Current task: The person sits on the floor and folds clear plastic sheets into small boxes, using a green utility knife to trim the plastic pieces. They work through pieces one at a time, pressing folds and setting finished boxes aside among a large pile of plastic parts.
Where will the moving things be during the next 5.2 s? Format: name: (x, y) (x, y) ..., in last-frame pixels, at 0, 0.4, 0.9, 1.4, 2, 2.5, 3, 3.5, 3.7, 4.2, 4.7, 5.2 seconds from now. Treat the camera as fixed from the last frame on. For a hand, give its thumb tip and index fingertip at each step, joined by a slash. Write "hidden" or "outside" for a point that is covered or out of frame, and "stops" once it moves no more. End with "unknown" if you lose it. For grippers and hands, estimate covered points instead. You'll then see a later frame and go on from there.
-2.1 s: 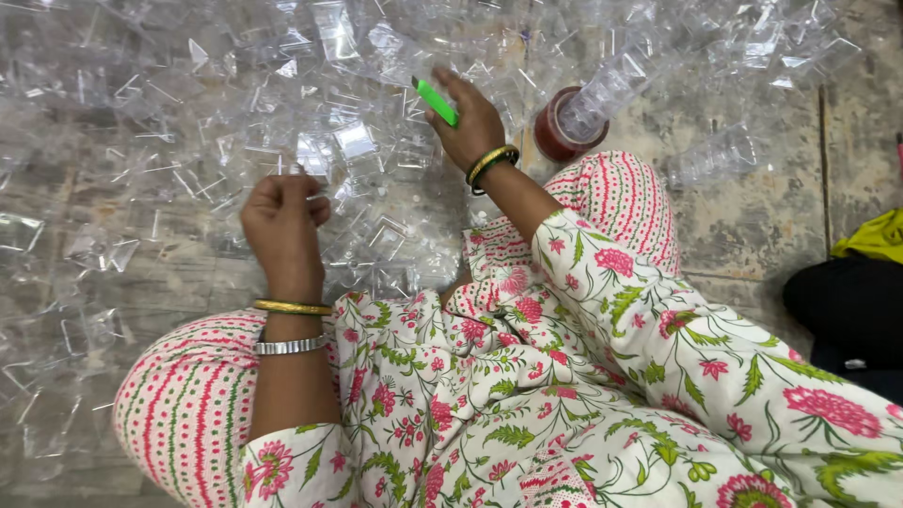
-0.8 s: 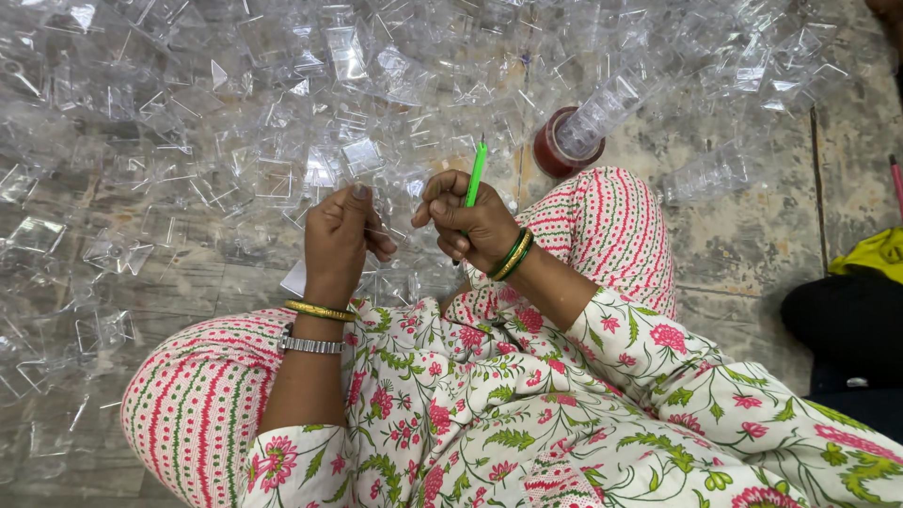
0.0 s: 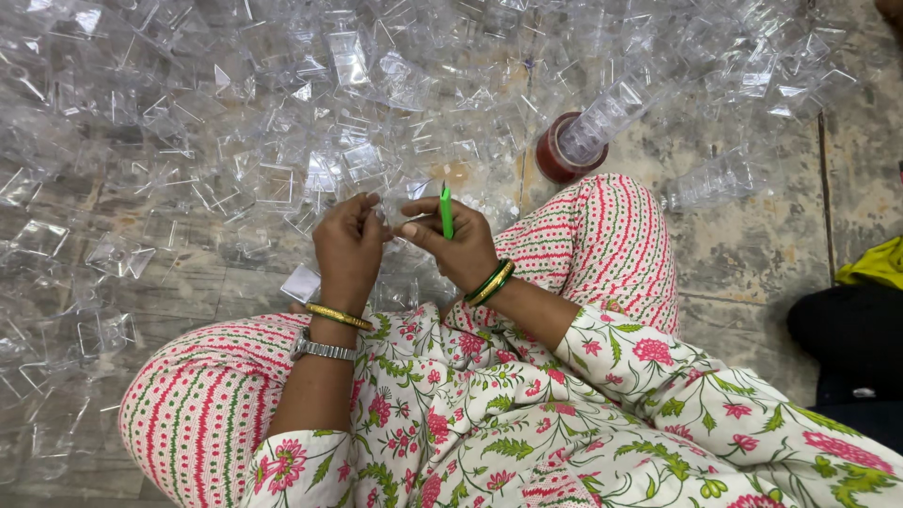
green utility knife: (446, 213) (445, 220) (448, 216) (444, 222) (459, 217) (450, 226) (427, 250) (417, 266) (437, 243) (416, 264) (477, 201) (489, 180)
clear plastic box: (399, 212) (402, 211) (399, 203) (400, 208) (402, 203) (414, 189) (402, 202) (403, 208) (406, 198) (401, 202) (413, 204) (418, 206)
left hand: (373, 211)/(375, 198) (380, 218)/(372, 190) (370, 210)/(376, 194) (375, 214)/(375, 194) (374, 202)/(378, 193) (375, 207)/(381, 195) (369, 206)/(373, 203) (363, 210)/(364, 216) (366, 200)/(371, 207) (368, 211)/(372, 200) (374, 209)/(377, 208) (390, 217)/(395, 228)
right hand: (407, 230)/(404, 211) (406, 240)/(406, 223) (411, 232)/(407, 215) (411, 233)/(406, 217) (419, 226)/(414, 208) (413, 229)/(411, 216) (400, 251)/(395, 228) (392, 260)/(389, 238) (403, 244)/(398, 221) (412, 249)/(399, 223) (440, 202)/(431, 187) (454, 190)/(440, 192)

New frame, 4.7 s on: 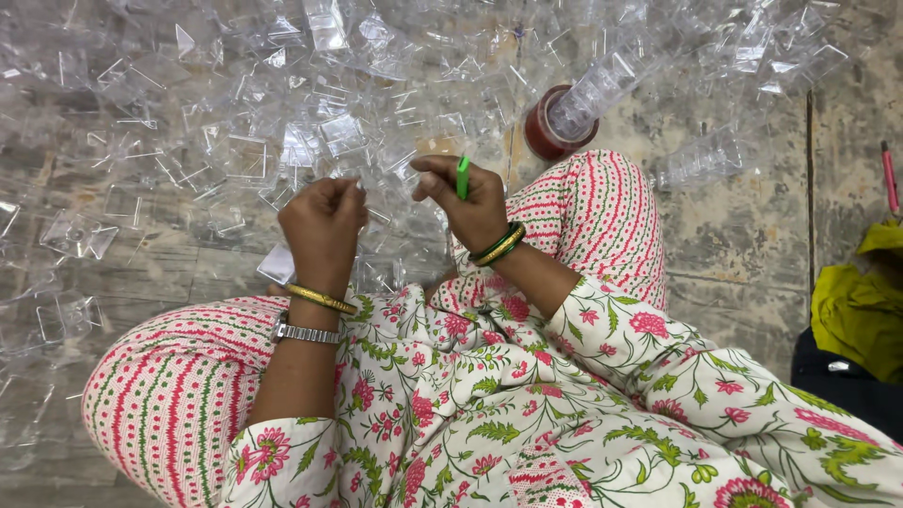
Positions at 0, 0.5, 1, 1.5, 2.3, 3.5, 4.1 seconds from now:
green utility knife: (463, 178) (475, 155) (445, 153) (464, 103) (498, 121) (475, 139) (496, 113)
clear plastic box: hidden hidden hidden hidden (426, 165) (413, 183) (472, 167)
left hand: (354, 185)/(357, 184) (371, 194)/(377, 206) (350, 199)/(343, 194) (344, 189)/(341, 208) (370, 189)/(366, 163) (381, 196)/(376, 161) (337, 166)/(340, 160)
right hand: (424, 179)/(415, 162) (439, 166)/(424, 168) (445, 165)/(445, 165) (489, 113)/(469, 90) (464, 141)/(458, 131) (438, 160)/(446, 144) (487, 143)/(490, 138)

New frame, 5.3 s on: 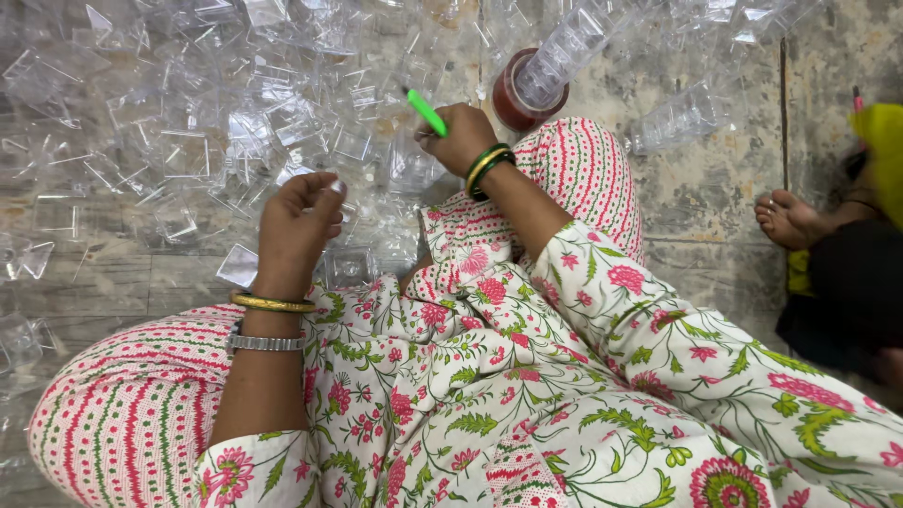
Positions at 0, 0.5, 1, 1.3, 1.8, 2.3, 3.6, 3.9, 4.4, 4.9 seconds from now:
green utility knife: (426, 113) (405, 136) (426, 118) (408, 126) (431, 101) (509, 32) (419, 118) (450, 104) (406, 98) (372, 132)
clear plastic box: (409, 164) (373, 197) (341, 231) (367, 186) (386, 172) (471, 77) hidden hidden hidden hidden
clear plastic box: hidden hidden hidden hidden hidden hidden (352, 172) (346, 157) (315, 186) (324, 179)
left hand: (343, 187)/(338, 178) (375, 207)/(360, 146) (326, 181)/(358, 192) (342, 207)/(354, 171) (345, 207)/(304, 138) (297, 175)/(297, 181) (341, 188)/(337, 181) (321, 170)/(323, 175) (281, 156)/(307, 158) (286, 161)/(320, 172)
right hand: (421, 142)/(418, 131) (390, 158)/(371, 166) (402, 125)/(398, 157) (397, 151)/(367, 140) (406, 150)/(390, 139) (484, 31)/(498, 22) (398, 117)/(380, 149) (424, 104)/(395, 131) (415, 123)/(394, 122) (391, 149)/(386, 120)

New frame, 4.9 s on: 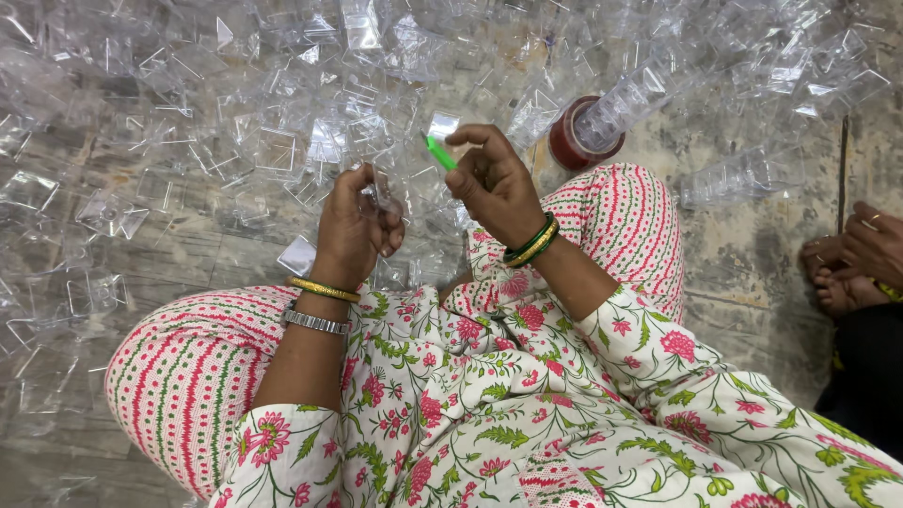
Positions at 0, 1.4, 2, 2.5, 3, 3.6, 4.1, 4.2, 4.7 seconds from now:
green utility knife: (440, 154) (429, 192) (469, 160) (547, 106) (483, 144) (468, 170) (474, 162) (459, 172) (520, 131)
clear plastic box: (387, 190) (387, 196) (425, 173) (529, 111) hidden hidden hidden hidden hidden
clear plastic box: hidden hidden hidden hidden (440, 175) (416, 185) (423, 188) (413, 192) (482, 149)
left hand: (356, 170)/(383, 184) (362, 170)/(387, 191) (350, 178)/(382, 189) (350, 180)/(364, 202) (370, 180)/(375, 185) (424, 215)/(397, 152) (425, 222)/(400, 161) (425, 226)/(401, 168) (379, 183)/(390, 191)
right hand: (455, 171)/(454, 145) (451, 194)/(443, 185) (452, 172)/(451, 147) (534, 112)/(540, 96) (459, 155)/(454, 146) (445, 189)/(426, 179) (447, 170)/(437, 160) (437, 188)/(433, 172) (490, 140)/(493, 129)

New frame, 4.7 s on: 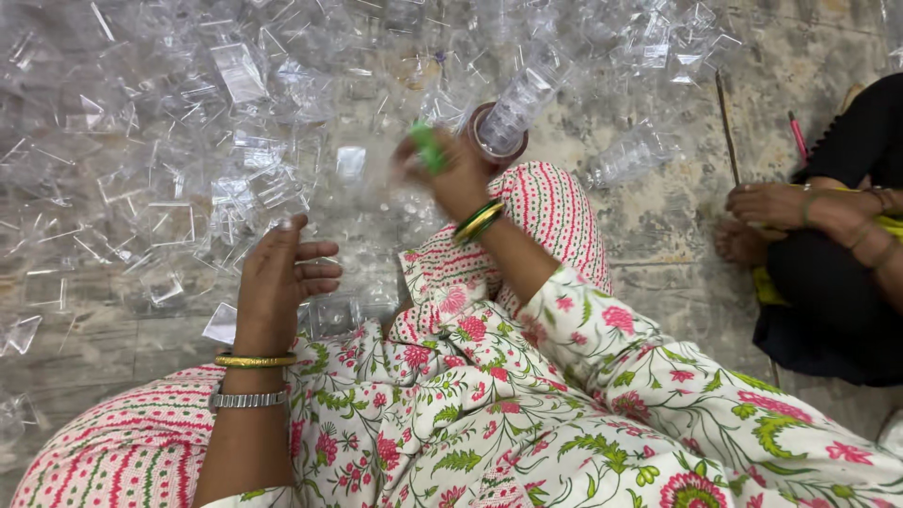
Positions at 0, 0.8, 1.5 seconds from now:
green utility knife: (427, 148) (364, 227) (364, 227)
stack of clear plastic boxes: (444, 102) (442, 137) (425, 119)
left hand: (295, 229)/(312, 232) (295, 214)/(287, 205) (290, 211)/(286, 205)
right hand: (401, 162)/(400, 151) (418, 179)/(453, 150) (401, 142)/(438, 100)

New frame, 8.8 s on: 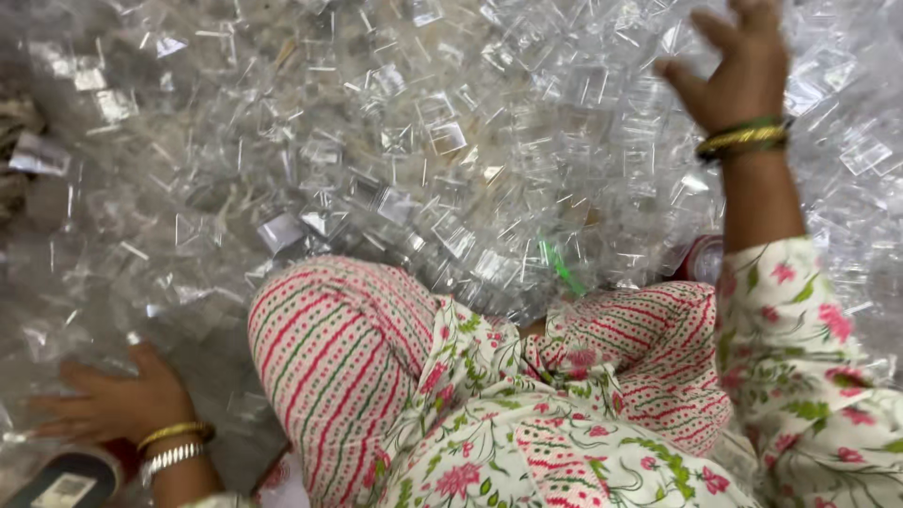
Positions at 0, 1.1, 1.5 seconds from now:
left hand: (143, 340)/(62, 354) (1, 271)/outside (9, 277)/outside
right hand: (668, 70)/(701, 28) (572, 158)/(578, 139) (541, 154)/(541, 141)

